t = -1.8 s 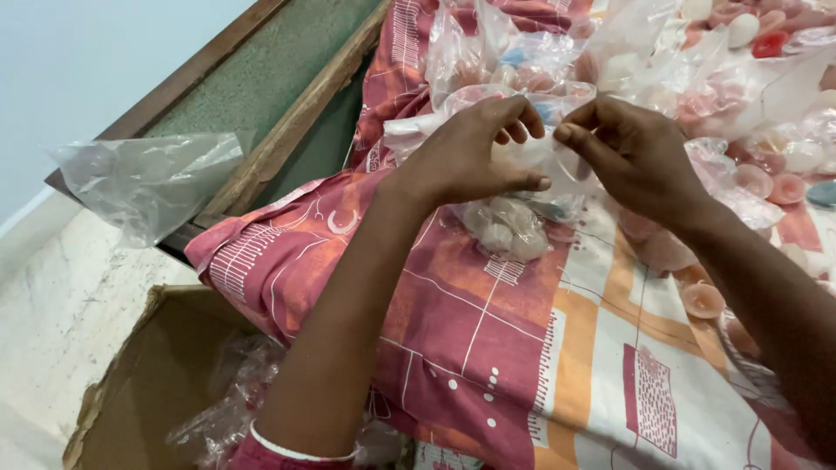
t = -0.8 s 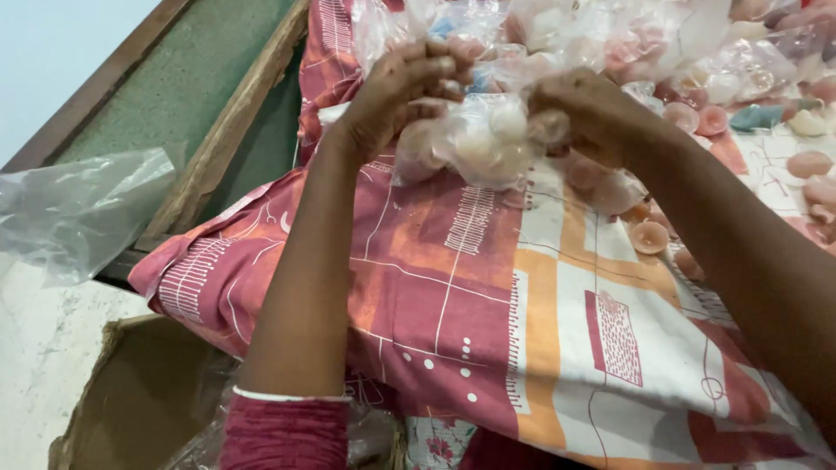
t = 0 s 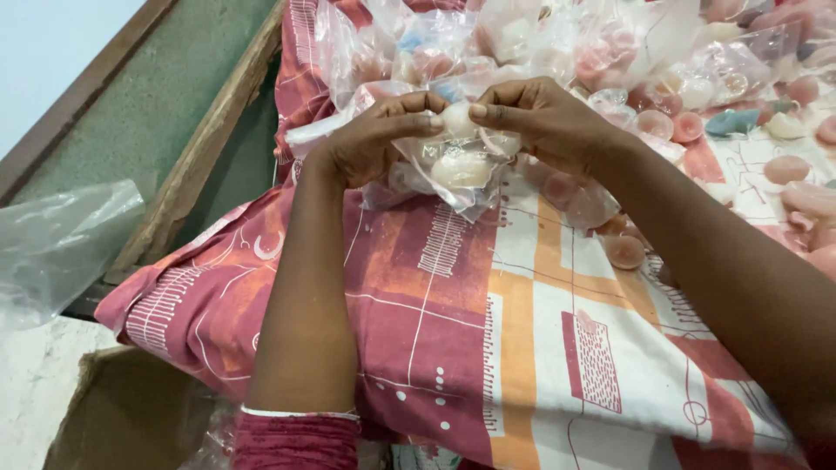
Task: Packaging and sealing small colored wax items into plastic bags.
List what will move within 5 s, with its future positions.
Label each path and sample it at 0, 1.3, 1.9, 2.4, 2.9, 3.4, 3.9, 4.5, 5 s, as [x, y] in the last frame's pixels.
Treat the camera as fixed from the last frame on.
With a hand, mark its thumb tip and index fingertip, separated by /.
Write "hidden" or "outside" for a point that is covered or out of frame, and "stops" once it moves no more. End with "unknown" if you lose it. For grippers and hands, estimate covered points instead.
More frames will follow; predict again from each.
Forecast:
clear zip bag for wax pieces: [460, 157] [499, 191] [510, 168] [503, 178] [510, 181] [511, 183] [513, 180] [517, 169] [663, 117]
left hand: [437, 122]/[452, 114] [467, 145]/[470, 146] [467, 145]/[472, 122] [483, 137]/[484, 122] [499, 131]/[497, 115] [502, 130]/[497, 116] [501, 133]/[507, 120] [505, 112]/[498, 104] [554, 161]/[539, 49]
right hand: [479, 113]/[471, 125] [510, 144]/[477, 89] [524, 110]/[512, 93] [529, 111]/[516, 113] [530, 129]/[520, 135] [530, 140]/[523, 144] [520, 127]/[519, 142] [538, 158]/[530, 152] [673, 79]/[652, 82]

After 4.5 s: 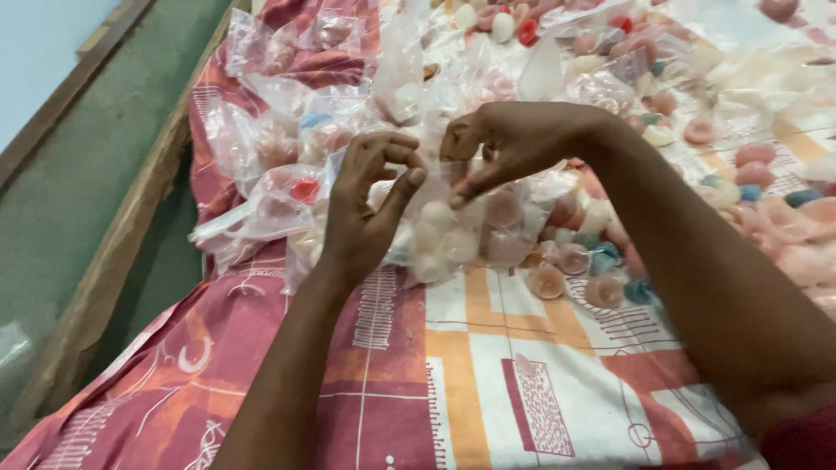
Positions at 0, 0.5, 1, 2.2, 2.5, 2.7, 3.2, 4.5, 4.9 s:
clear zip bag for wax pieces: [441, 228] [528, 176] [642, 96] [666, 106] [661, 122] [675, 121] [541, 202] [556, 229] [552, 227]
left hand: [422, 177]/[415, 170] [477, 212]/[442, 116] [657, 120]/[608, 69] [621, 139]/[602, 130] [634, 47]/[651, 26] [665, 36]/[705, 5] [478, 141]/[471, 133] [584, 278]/[556, 141] [580, 256]/[545, 150]
right hand: [464, 209]/[458, 203] [557, 127]/[544, 129] [784, 41]/[719, 55] [767, 52]/[725, 55] [704, 84]/[674, 147] [680, 107]/[668, 157] [630, 149]/[615, 184] [566, 192]/[572, 213] [574, 177]/[574, 221]

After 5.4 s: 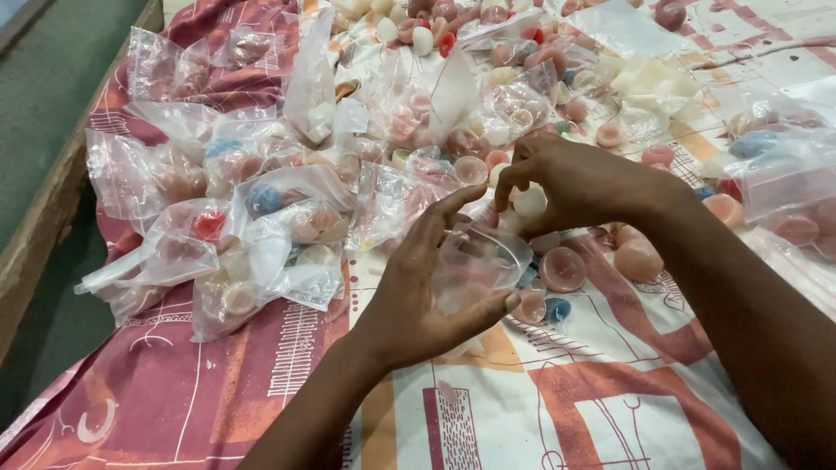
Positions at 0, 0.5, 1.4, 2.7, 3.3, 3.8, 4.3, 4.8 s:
clear zip bag for wax pieces: [477, 272] [461, 272] [465, 301] [451, 284] [456, 279] [450, 288] [448, 282] [445, 278]
cream wax cup: [529, 201] [513, 201] [454, 325] [438, 309] [441, 305] [436, 312] stops
small cream wax cup: hidden hidden [516, 200] [464, 276] [470, 277] [465, 281] [463, 276] [456, 277]
small blue wax piece: hidden hidden hidden [644, 191] [652, 185] [535, 188] [420, 289] [417, 288]
pink wax cup: [529, 307] [529, 307] [529, 307] [529, 307] [529, 307] [529, 307] [529, 307] [551, 290]
left hand: [514, 299]/[481, 187] [499, 290]/[458, 184] [452, 244]/[459, 245] [430, 221]/[438, 220] [436, 223]/[443, 222] [437, 224]/[442, 224] [428, 218]/[436, 217] [422, 214]/[428, 215]
right hand: [523, 242]/[494, 209] [533, 209]/[525, 174] [525, 211]/[524, 178] [588, 215]/[600, 184] [650, 193]/[666, 180] [549, 190]/[544, 170] [552, 201]/[550, 187] [556, 304]/[529, 277]

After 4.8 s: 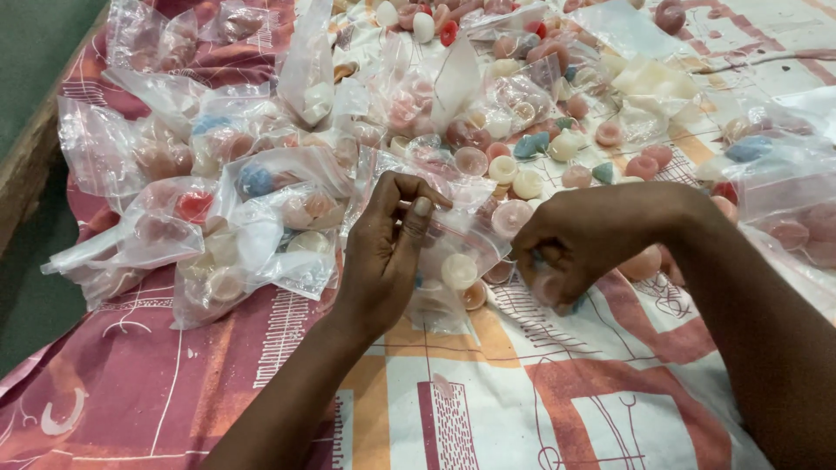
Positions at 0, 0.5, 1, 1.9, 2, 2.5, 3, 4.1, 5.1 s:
clear zip bag for wax pieces: [447, 272] [446, 271] [430, 272] [434, 268] [433, 269] [429, 271] [435, 268] [437, 259] [446, 259]
cream wax cup: [434, 304] [433, 304] [428, 303] [427, 304] [426, 304] [427, 304] [429, 302] [438, 293] [446, 292]
small blue wax piece: [418, 280] [416, 279] [396, 285] [400, 282] [401, 283] [396, 293] [397, 291] [405, 285] [413, 282]
pink wax cup: [549, 287] [558, 234] [542, 258] [490, 205] [456, 227] [446, 213] [504, 168] hidden hidden
small bag of pink wax pieces: hidden hidden hidden hidden hidden hidden hidden [755, 305] [549, 241]
left hand: [426, 203]/[431, 205] [424, 202]/[429, 202] [403, 195]/[409, 201] [421, 202]/[429, 204] [421, 202]/[429, 203] [420, 202]/[430, 203] [425, 203]/[434, 202] [411, 196]/[423, 200] [421, 192]/[431, 198]
right hand: [556, 302]/[528, 274] [580, 247]/[537, 236] [549, 281]/[530, 265] [517, 205]/[502, 179] [485, 214]/[485, 199] [475, 222]/[456, 211] [504, 183]/[490, 155] [737, 315]/[729, 279] [530, 263]/[523, 202]

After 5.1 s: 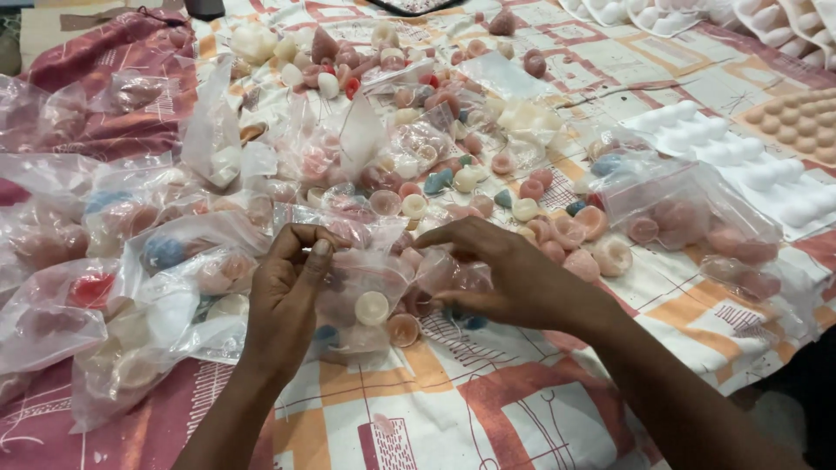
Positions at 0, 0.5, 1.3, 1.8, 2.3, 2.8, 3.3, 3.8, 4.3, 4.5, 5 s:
clear zip bag for wax pieces: [358, 307] [357, 310] [360, 303] [360, 309] [361, 305] [357, 306] [363, 309] [365, 307] [342, 320] [340, 321] [352, 305]
cream wax cup: [362, 339] [359, 345] [362, 338] [363, 343] [364, 339] [362, 343] [369, 345] [366, 342] [347, 355] [348, 356] [365, 344]
small cream wax cup: [372, 308] [369, 314] [372, 306] [371, 312] [373, 308] [371, 312] [378, 313] [375, 310] [358, 322] [354, 322] [351, 320]
small blue wax piece: [325, 336] [322, 341] [326, 335] [327, 342] [326, 339] [320, 343] [329, 345] [327, 340] [306, 356] [308, 367] [313, 361]
small bag of pink wax pieces: [451, 277] [459, 293] stops
large zip bag of pink wax pieces: [686, 211] [649, 198] [347, 163] [354, 168] stops
bag of wax with red piece: [594, 196] [594, 196] [594, 196] [594, 196] [594, 196] [582, 191] [522, 204] [514, 213] stops
small bag of pale pink wax: [745, 278] [745, 278] [745, 278] [719, 254] [703, 238] [583, 140] hidden hidden hidden hidden hidden
pink textured wax cone: [581, 265] [581, 265] [581, 265] [581, 265] [581, 265] [581, 265] [581, 265] [588, 280] [415, 244] [326, 265] [330, 299]
left hand: [325, 244]/[337, 248] [326, 253]/[337, 254] [321, 249]/[330, 254] [321, 250]/[331, 256] [323, 247]/[335, 251] [322, 249]/[332, 254] [327, 251]/[338, 254] [332, 256]/[342, 252] [334, 270]/[340, 260] [321, 258]/[326, 251] [304, 253]/[310, 247]
right hand: [438, 299]/[425, 243] [633, 218]/[656, 170] [382, 161]/[388, 120] [670, 178]/[712, 167] [696, 276]/[716, 220] [582, 129]/[610, 110] [509, 144]/[498, 124] [573, 300]/[562, 264] [419, 252]/[441, 228] [348, 253]/[335, 246] [375, 284]/[374, 276]

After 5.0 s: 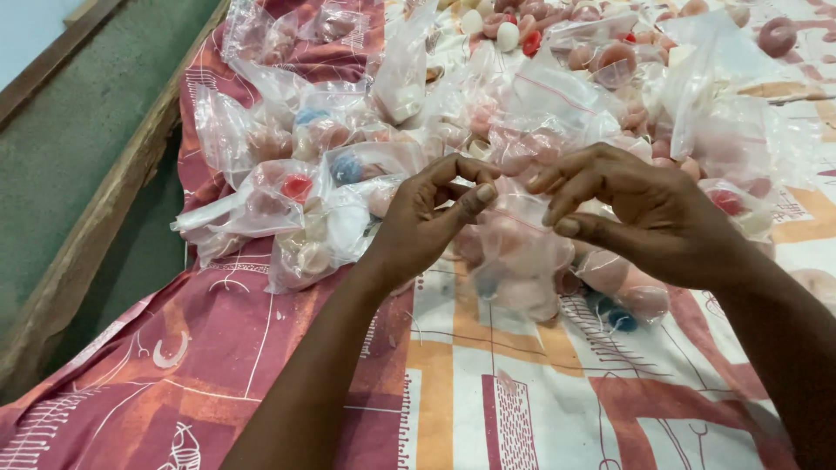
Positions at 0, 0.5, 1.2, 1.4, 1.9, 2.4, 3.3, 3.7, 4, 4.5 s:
clear zip bag for wax pieces: [520, 255] [512, 257] [522, 259] [525, 261] [518, 260] [515, 262] [478, 245] outside outside hidden
small cream wax cup: [518, 268] [515, 265] [522, 259] [525, 261] [523, 261] [522, 261] [363, 413] outside hidden hidden
small blue wax piece: [475, 295] [481, 291] [488, 296] [491, 297] [489, 297] [488, 299] [458, 286] hidden hidden hidden
pink textured wax cone: [507, 242] [485, 257] [494, 263] [497, 265] [495, 266] [492, 267] [337, 429] outside hidden hidden
left hand: [488, 194]/[491, 190] [491, 210]/[490, 178] [492, 220]/[489, 192] [493, 220]/[492, 191] [492, 215]/[486, 181] [501, 213]/[489, 188] [463, 203]/[456, 196] outside outside outside
right hand: [561, 237]/[559, 229] [571, 229]/[562, 219] [579, 227]/[567, 193] [580, 228]/[564, 190] [561, 227]/[553, 201] [543, 224]/[548, 209] [490, 198]/[523, 195] [273, 428]/[299, 392] outside outside

